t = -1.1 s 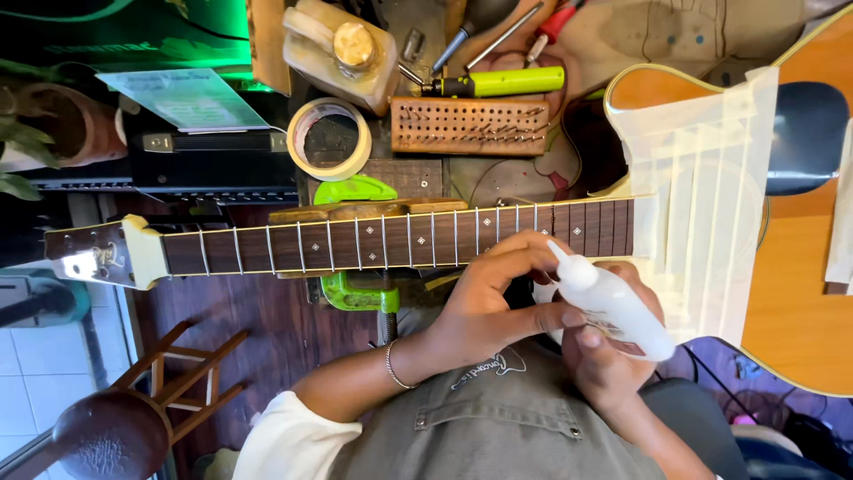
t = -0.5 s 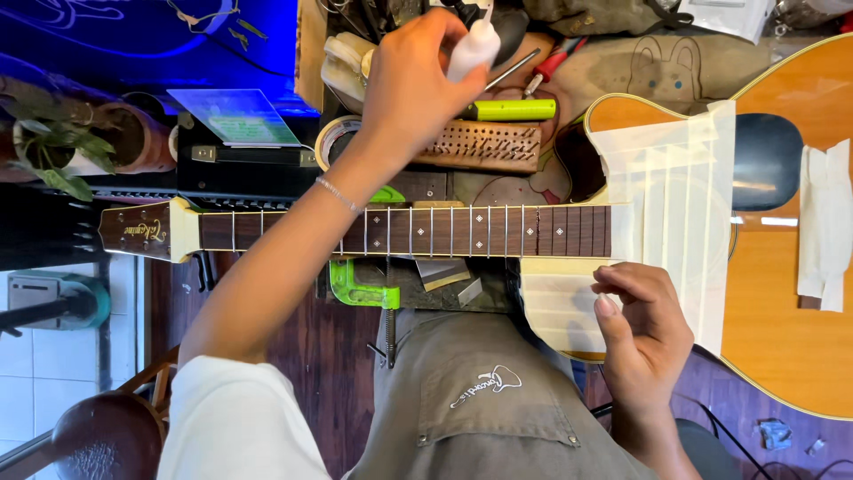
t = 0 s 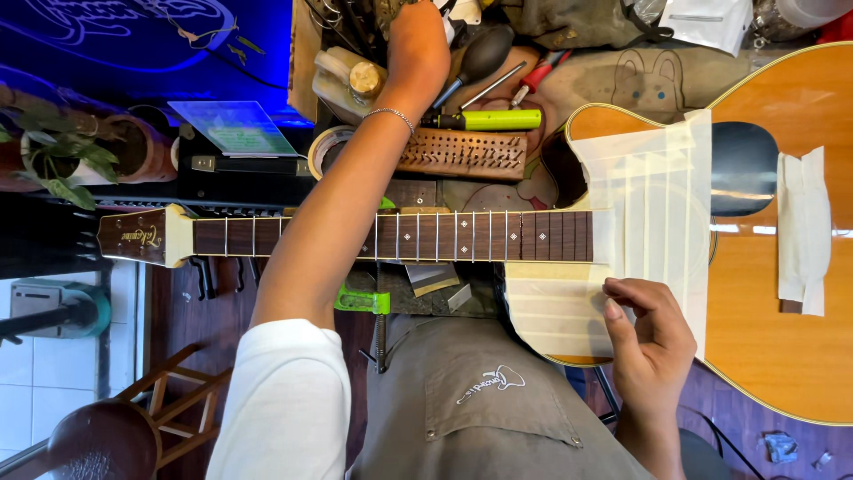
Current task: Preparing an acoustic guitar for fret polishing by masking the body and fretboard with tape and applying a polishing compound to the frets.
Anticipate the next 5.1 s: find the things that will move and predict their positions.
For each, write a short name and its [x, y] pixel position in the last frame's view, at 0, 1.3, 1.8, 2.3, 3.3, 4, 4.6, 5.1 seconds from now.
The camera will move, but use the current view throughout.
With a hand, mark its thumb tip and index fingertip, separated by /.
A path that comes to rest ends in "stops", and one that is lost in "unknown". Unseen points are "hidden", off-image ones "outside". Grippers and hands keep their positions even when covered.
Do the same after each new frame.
short metal fret wire: hidden hidden [536, 157] [545, 250] [535, 223] [526, 224] stops
left hand: [410, 51]/[432, 46] [508, 139]/[516, 132] [541, 148]/[536, 144] [557, 241]/[558, 227] [483, 192]/[483, 176] [460, 188]/[460, 177] stops
right hand: [612, 303]/[611, 286] [620, 305]/[621, 290] [616, 299]/[621, 290] [549, 284]/[556, 219] [529, 252]/[538, 193] [522, 252]/[528, 195] stops

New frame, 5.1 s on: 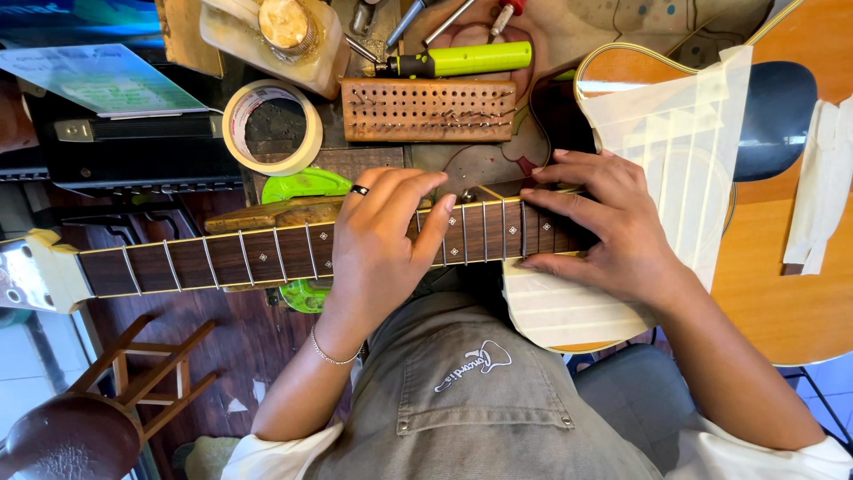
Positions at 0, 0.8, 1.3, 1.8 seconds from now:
left hand: [448, 199]/[445, 182] [445, 199]/[440, 183] [447, 201]/[442, 186] [516, 245]/[519, 225]

